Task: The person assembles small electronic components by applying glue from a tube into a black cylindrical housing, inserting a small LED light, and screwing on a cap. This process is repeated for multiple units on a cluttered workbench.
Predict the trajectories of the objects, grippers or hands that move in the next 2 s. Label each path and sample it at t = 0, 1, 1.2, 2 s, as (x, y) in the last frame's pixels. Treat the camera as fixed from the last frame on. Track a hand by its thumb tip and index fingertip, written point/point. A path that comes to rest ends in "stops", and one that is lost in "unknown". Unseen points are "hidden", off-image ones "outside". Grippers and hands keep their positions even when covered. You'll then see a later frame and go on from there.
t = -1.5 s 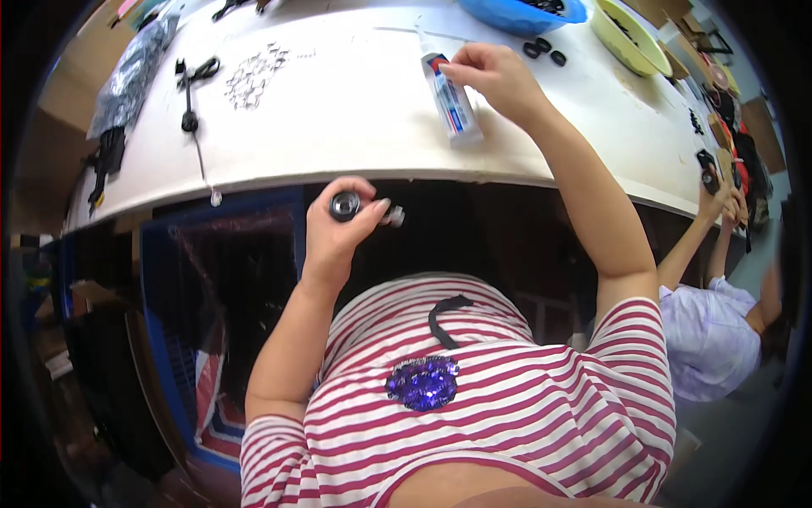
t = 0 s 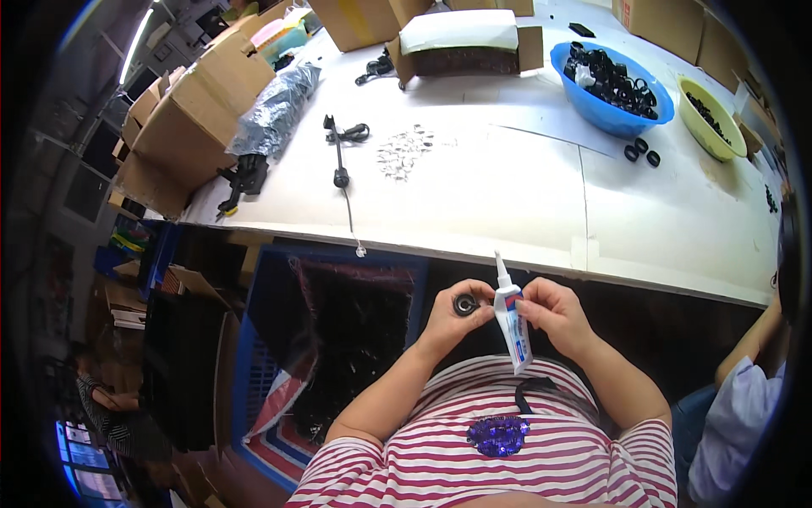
white glue tube with nozzle: (511, 319) (531, 337) (534, 341) (531, 350)
black cylindrical housing with wired LED: (466, 305) (493, 319) (497, 321) (496, 327)
left hand: (494, 312)/(492, 295) (527, 336)/(525, 315) (533, 336)/(530, 320) (526, 347)/(522, 333)
right hand: (521, 306)/(522, 310) (523, 330)/(538, 326) (526, 329)/(544, 331) (523, 336)/(539, 343)

